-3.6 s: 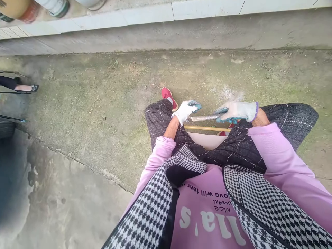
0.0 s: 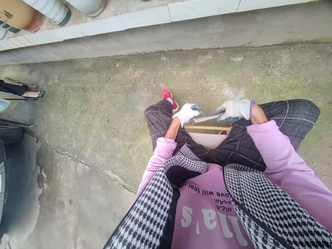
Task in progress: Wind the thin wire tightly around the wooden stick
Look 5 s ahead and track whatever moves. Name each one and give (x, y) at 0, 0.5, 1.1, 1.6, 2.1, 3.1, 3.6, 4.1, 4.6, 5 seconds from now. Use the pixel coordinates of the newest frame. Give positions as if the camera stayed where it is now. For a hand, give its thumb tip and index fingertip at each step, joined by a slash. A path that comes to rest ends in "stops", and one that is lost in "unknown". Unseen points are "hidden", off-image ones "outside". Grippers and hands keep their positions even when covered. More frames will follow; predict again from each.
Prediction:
wooden stick wrapped with wire: (209, 118) (208, 106) (209, 98) (214, 93) (214, 92) (214, 88) (220, 85) (215, 92) (216, 90) (218, 88)
thin metal wire: (205, 115) hidden hidden hidden hidden (208, 99) (211, 97) (211, 99) (210, 98) (211, 105)
small wooden wire spool stick: hidden hidden hidden (193, 123) (193, 122) (204, 120) (211, 116) stops
left hand: (200, 113)/(200, 113) (200, 112)/(203, 108) (203, 106)/(202, 105) (201, 106)/(201, 101) (199, 101)/(198, 100) (207, 105)/(202, 102) (207, 99)/(204, 99) (213, 105)/(208, 104) (207, 104)/(201, 107) (211, 103)/(203, 109)
right hand: (218, 121)/(219, 120) (214, 111)/(215, 111) (206, 106)/(209, 103) (208, 102)/(213, 100) (209, 101)/(214, 98) (206, 94)/(211, 97) (211, 98)/(217, 94) (208, 108)/(213, 101) (211, 106)/(213, 99) (214, 104)/(212, 98)

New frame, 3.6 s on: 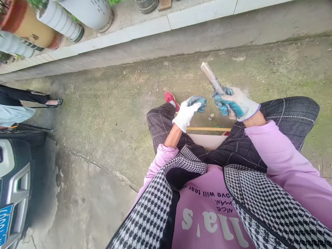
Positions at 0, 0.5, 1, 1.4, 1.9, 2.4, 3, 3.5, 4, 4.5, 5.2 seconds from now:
wooden stick wrapped with wire: (217, 86) (212, 93) (213, 92) (215, 90) (217, 87) (218, 87) (219, 87) (217, 91) (222, 86) (223, 86) (230, 82)
thin metal wire: (210, 99) (210, 101) (208, 99) (209, 106) (209, 106) (208, 106) (209, 105) (209, 107) (208, 104) (210, 105) (214, 105)
left hand: (205, 101)/(203, 101) (212, 106)/(207, 105) (205, 105)/(200, 109) (209, 104)/(202, 111) (211, 112)/(202, 113) (200, 113)/(200, 109) (203, 102)/(201, 104) (208, 107)/(202, 110) (195, 100)/(194, 106) (197, 99)/(193, 106) (208, 114)/(204, 103)
right hand: (208, 99)/(215, 95) (207, 109)/(211, 103) (209, 108)/(211, 100) (211, 106)/(210, 99) (212, 104)/(213, 96) (213, 100)/(214, 94) (211, 101)/(214, 95) (210, 105)/(213, 98) (213, 99)/(216, 93) (216, 101)/(218, 93) (224, 89)/(223, 88)

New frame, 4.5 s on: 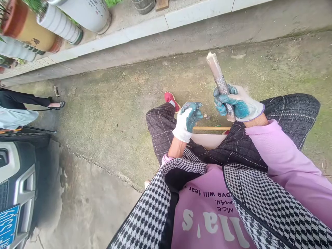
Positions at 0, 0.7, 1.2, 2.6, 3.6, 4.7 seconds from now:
wooden stick wrapped with wire: (222, 85) (228, 80) (232, 77) (235, 76) (241, 73) (239, 74)
thin metal wire: (209, 104) (212, 104) (213, 103) (210, 104) (216, 101) (215, 103)
left hand: (195, 99)/(192, 106) (207, 114)/(203, 102) (205, 110)/(203, 107) (196, 104)/(196, 102) (200, 110)/(205, 104) (196, 97)/(199, 106)
right hand: (214, 100)/(216, 92) (222, 88)/(221, 86) (225, 90)/(223, 85) (229, 94)/(226, 90) (238, 87)/(232, 84) (230, 95)/(228, 90)

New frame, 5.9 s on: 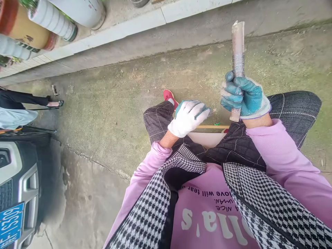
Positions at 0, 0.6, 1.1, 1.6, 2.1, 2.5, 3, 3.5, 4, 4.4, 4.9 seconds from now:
wooden stick wrapped with wire: (238, 71) (239, 69) (236, 72) (237, 71) (226, 79) (234, 72) (224, 75) (227, 79) (223, 81) (215, 86) (203, 130)
thin metal wire: hidden hidden hidden hidden (206, 105) (210, 103) (215, 95) (209, 96) (210, 100) (203, 105) (197, 117)
small wooden wire spool stick: hidden hidden hidden (208, 119) (203, 115) (200, 111) (206, 114) (197, 108) (200, 115) (199, 121) (199, 119)
left hand: (200, 114)/(208, 110) (203, 111)/(211, 109) (204, 113)/(212, 110) (204, 111)/(202, 109) unknown
right hand: (235, 82)/(231, 79) (234, 82)/(230, 78) (232, 82)/(228, 81) (232, 86)/(228, 81) (218, 101)/(220, 94) (224, 88)/(224, 83) (210, 86)/(217, 82) (212, 82)/(220, 82) (210, 89)/(219, 85) (207, 97)/(212, 90) (209, 138)/(212, 131)

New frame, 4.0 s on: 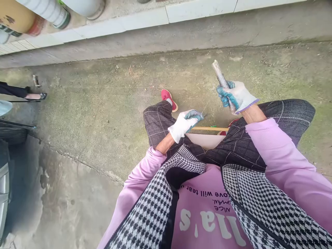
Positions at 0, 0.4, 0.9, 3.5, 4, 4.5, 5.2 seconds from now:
wooden stick wrapped with wire: (224, 85) (217, 90) (202, 132) hidden (203, 107) (206, 105) (204, 58)
thin metal wire: (211, 103) (204, 108) (196, 119) (200, 120) (203, 112) (199, 110) (202, 68)
left hand: (200, 119)/(202, 119) (196, 122)/(197, 122) (188, 111)/(190, 112) (196, 116)/(198, 117) (200, 117)/(202, 116) (205, 120)/(206, 120) (200, 75)/(199, 77)
right hand: (211, 92)/(220, 89) (209, 99)/(214, 93) (208, 140)/(211, 133) unknown

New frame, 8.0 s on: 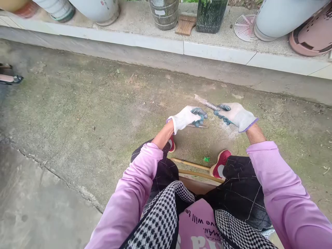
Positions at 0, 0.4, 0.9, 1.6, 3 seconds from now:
wooden stick wrapped with wire: (213, 107) (210, 103) (228, 95) (212, 106) (217, 100)
thin metal wire: (210, 109) (208, 109) (217, 108) (209, 112) (215, 105)
small wooden wire spool stick: (198, 126) (192, 130) (196, 124) (189, 129) (202, 131)
left hand: (203, 121)/(205, 118) (202, 121)/(205, 118) (203, 118)/(206, 118) (202, 122)/(205, 121) (209, 105)/(214, 112)
right hand: (212, 114)/(216, 116) (208, 113)/(210, 113) (226, 108)/(224, 109) (210, 114)/(216, 114) (214, 108)/(221, 108)

